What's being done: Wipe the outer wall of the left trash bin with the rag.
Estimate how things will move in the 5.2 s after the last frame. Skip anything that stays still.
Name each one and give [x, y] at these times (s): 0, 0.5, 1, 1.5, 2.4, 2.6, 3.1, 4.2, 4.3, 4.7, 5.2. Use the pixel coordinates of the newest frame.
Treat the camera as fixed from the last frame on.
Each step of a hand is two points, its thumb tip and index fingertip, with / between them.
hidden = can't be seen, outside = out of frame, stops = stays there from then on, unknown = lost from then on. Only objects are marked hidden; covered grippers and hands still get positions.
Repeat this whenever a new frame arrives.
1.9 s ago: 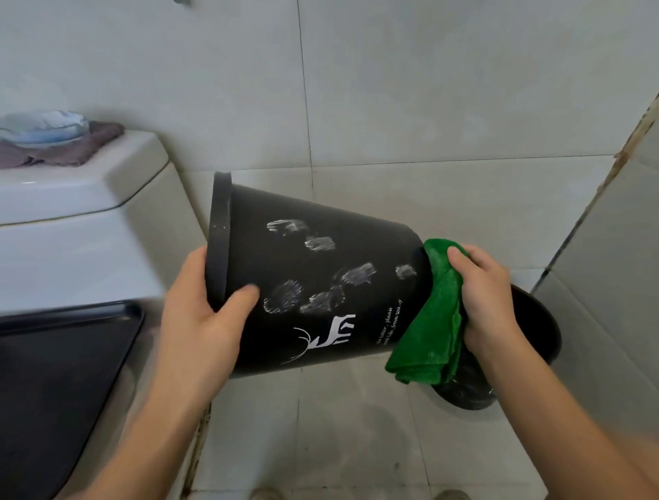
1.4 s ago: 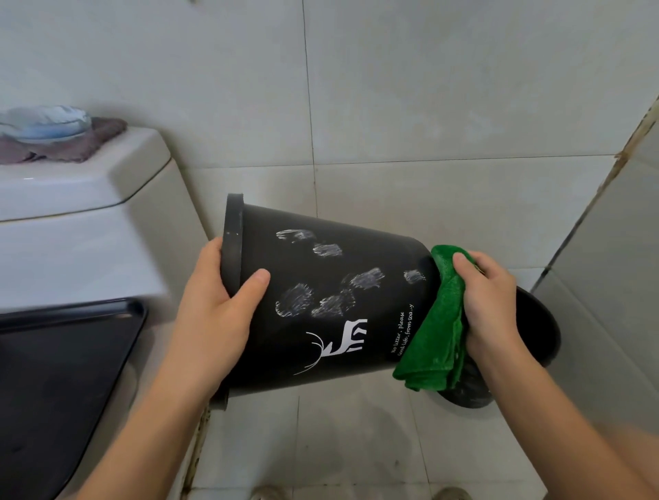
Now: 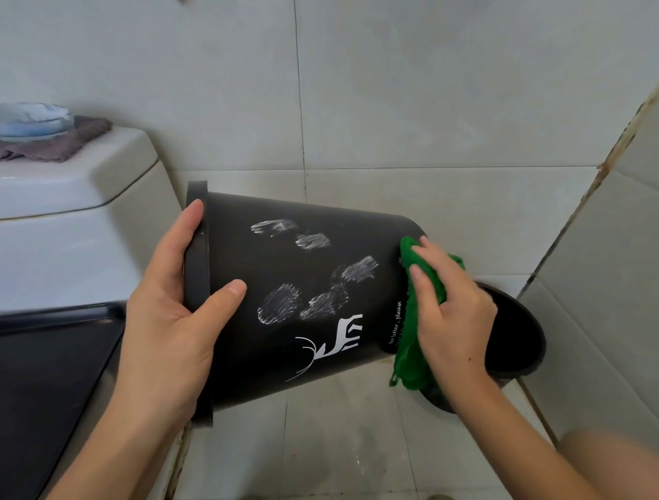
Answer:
black trash bin with white deer print: [299, 297] [305, 301] [306, 303] [306, 305] [308, 310] [306, 309] [307, 311] [296, 306] [299, 306] [300, 311] [303, 316]
green rag: [416, 314] [415, 319] [412, 319] [374, 322] [382, 313] [398, 319] [395, 318] [352, 323] [332, 338] [337, 337] [343, 342]
left hand: [236, 282]/[203, 204] [249, 295]/[220, 213] [243, 297]/[210, 213] [252, 300]/[218, 219] [254, 304]/[225, 222] [252, 303]/[223, 219] [262, 309]/[234, 228] [239, 292]/[195, 218] [238, 293]/[194, 218] [244, 297]/[202, 221] [246, 298]/[205, 224]
right hand: [416, 266]/[414, 243] [416, 267]/[411, 249] [407, 280]/[405, 258] [361, 299]/[356, 272] [372, 296]/[361, 279] [390, 284]/[379, 266] [389, 280]/[379, 261] [342, 319]/[331, 300] [320, 336]/[307, 322] [323, 330]/[312, 318] [327, 330]/[319, 315]

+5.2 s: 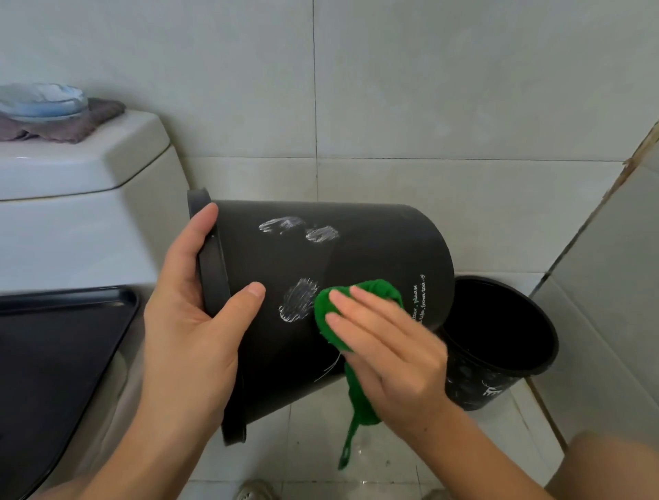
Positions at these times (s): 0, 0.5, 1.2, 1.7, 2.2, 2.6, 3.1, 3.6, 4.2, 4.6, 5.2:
black trash bin with white deer print: [317, 303] [323, 289] [311, 299] [289, 294] [303, 286] [316, 282] [326, 281] [321, 294] [317, 293] [320, 296] [318, 287]
green rag: [356, 332] [401, 307] [397, 304] [381, 285] [362, 288] [348, 303] [352, 310] [363, 310] [363, 315] [371, 316] [433, 316]
left hand: [259, 283]/[221, 205] [266, 283]/[220, 197] [250, 280]/[207, 198] [223, 268]/[173, 188] [255, 282]/[209, 193] [289, 288]/[247, 200] [290, 285]/[253, 202] [302, 296]/[268, 217] [303, 296]/[265, 214] [291, 298]/[253, 223] [319, 308]/[289, 231]
right hand: [340, 319]/[333, 304] [397, 252]/[414, 251] [406, 245]/[416, 257] [366, 288]/[401, 225] [349, 286]/[369, 249] [344, 285]/[341, 257] [361, 292]/[344, 269] [364, 282]/[353, 261] [367, 293]/[360, 267] [372, 286]/[360, 262] [431, 244]/[444, 253]

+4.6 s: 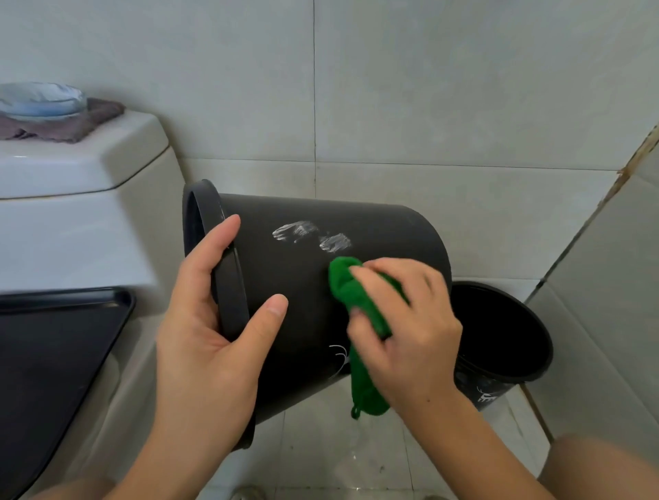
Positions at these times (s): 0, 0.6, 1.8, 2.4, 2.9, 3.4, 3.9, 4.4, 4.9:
black trash bin with white deer print: [314, 301] [313, 292] [325, 288] [329, 300] [322, 300] [315, 292] [319, 295] [325, 301] [317, 305]
green rag: [366, 322] [427, 322] [428, 333] [367, 328] [362, 341] [357, 339] [367, 344] [382, 339] [353, 345]
left hand: [285, 303]/[248, 228] [313, 314]/[284, 236] [269, 269]/[238, 177] [298, 289]/[249, 206] [279, 285]/[230, 197] [280, 285]/[223, 191] [285, 288]/[228, 197] [305, 301]/[242, 206] [313, 297]/[256, 216]
right hand: [366, 292]/[355, 267] [426, 250]/[439, 259] [453, 267]/[454, 278] [366, 291]/[369, 272] [363, 300]/[360, 285] [361, 290]/[356, 278] [374, 282]/[373, 271] [392, 272]/[391, 257] [348, 272]/[344, 258]

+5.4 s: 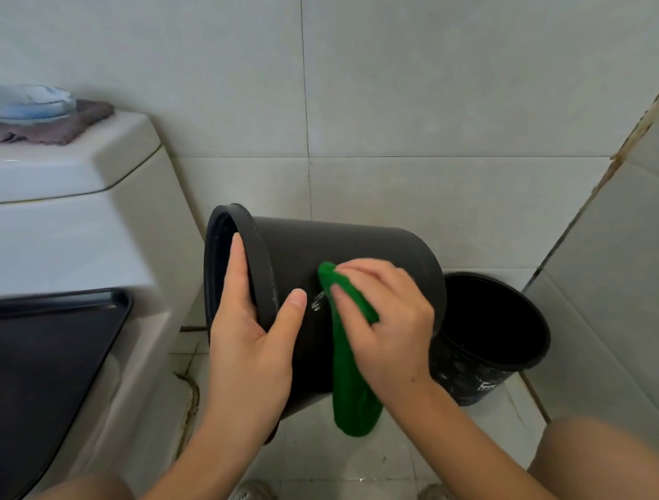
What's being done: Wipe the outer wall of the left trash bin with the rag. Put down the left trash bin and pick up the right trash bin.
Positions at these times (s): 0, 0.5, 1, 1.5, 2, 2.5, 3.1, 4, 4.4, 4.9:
black trash bin with white deer print: [321, 311] [314, 305] [303, 302] [315, 286] [313, 280] [311, 265] [308, 278] [314, 295] [268, 296] [277, 327]
green rag: [352, 348] [352, 339] [359, 332] [368, 322] [432, 311] [433, 319] [425, 318] [428, 323] [408, 342] [423, 349]
left hand: [305, 292]/[252, 218] [302, 284]/[247, 220] [296, 286]/[234, 216] [291, 297]/[231, 207] [289, 296]/[235, 207] [255, 294]/[244, 236] [268, 274]/[255, 234] [269, 278]/[269, 243] [310, 304]/[310, 269] [324, 342]/[329, 322]
right hand: [341, 276]/[338, 264] [343, 269]/[340, 259] [360, 260]/[355, 249] [367, 248]/[364, 239] [446, 233]/[439, 243] [458, 243]/[450, 256] [433, 250]/[437, 239] [434, 252]/[429, 250] [413, 270]/[407, 273] [422, 279]/[417, 281]

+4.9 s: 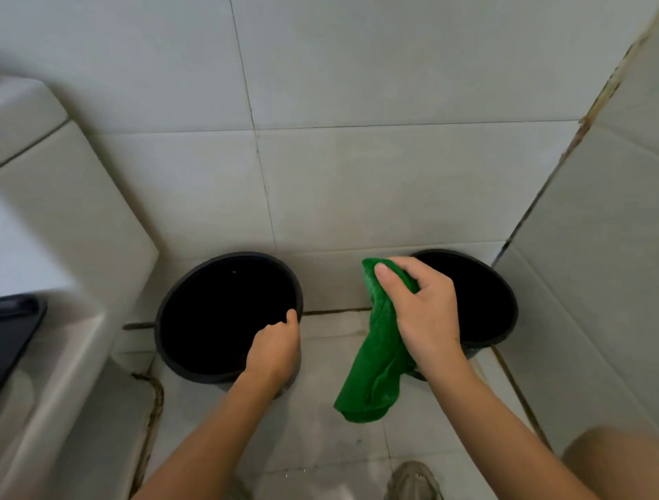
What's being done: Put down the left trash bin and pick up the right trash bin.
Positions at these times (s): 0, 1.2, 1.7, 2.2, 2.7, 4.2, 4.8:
black trash bin with white deer print: [232, 322] [266, 324] [281, 320] [269, 323] [215, 389] stops
green rag: [379, 342] [370, 337] [372, 338] [366, 340] [356, 380] [297, 333] [306, 308]
left hand: [284, 334]/[290, 311] [256, 358]/[255, 354] [306, 345]/[300, 340] [290, 355]/[295, 324] [339, 314]/[349, 271] [297, 295]/[279, 295] [283, 260]/[290, 260]
right hand: [377, 264]/[371, 266] [363, 268]/[359, 271] [364, 268]/[361, 272] [355, 271]/[351, 271] [332, 290]/[332, 283] [332, 311]/[329, 299] [360, 261]/[352, 229]

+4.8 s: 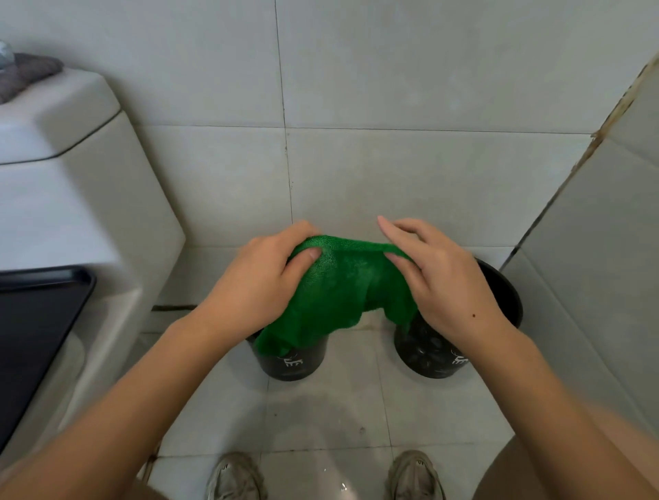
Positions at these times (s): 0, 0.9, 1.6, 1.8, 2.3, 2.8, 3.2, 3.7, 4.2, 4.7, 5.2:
green rag: [335, 289] [298, 312] [286, 316] [292, 321] [297, 322] [283, 316] [283, 314] [305, 313] [322, 293] [335, 292] [360, 280]
left hand: [318, 245]/[323, 246] [313, 255]/[324, 260] [305, 261]/[317, 266] [312, 271]/[326, 270] [302, 266]/[310, 265] [297, 268]/[308, 267] [292, 270]/[302, 269] [280, 291]/[278, 282] [272, 262]/[274, 264] [319, 258]/[324, 256] [311, 243]/[314, 205]
right hand: [386, 250]/[378, 222] [339, 271]/[327, 305] [328, 283]/[317, 325] [327, 284]/[311, 308] [326, 307]/[302, 298] [325, 298]/[310, 287] [331, 290]/[320, 284] [352, 282]/[348, 254] [366, 254]/[351, 255] [351, 258]/[354, 253] [367, 242]/[366, 227]

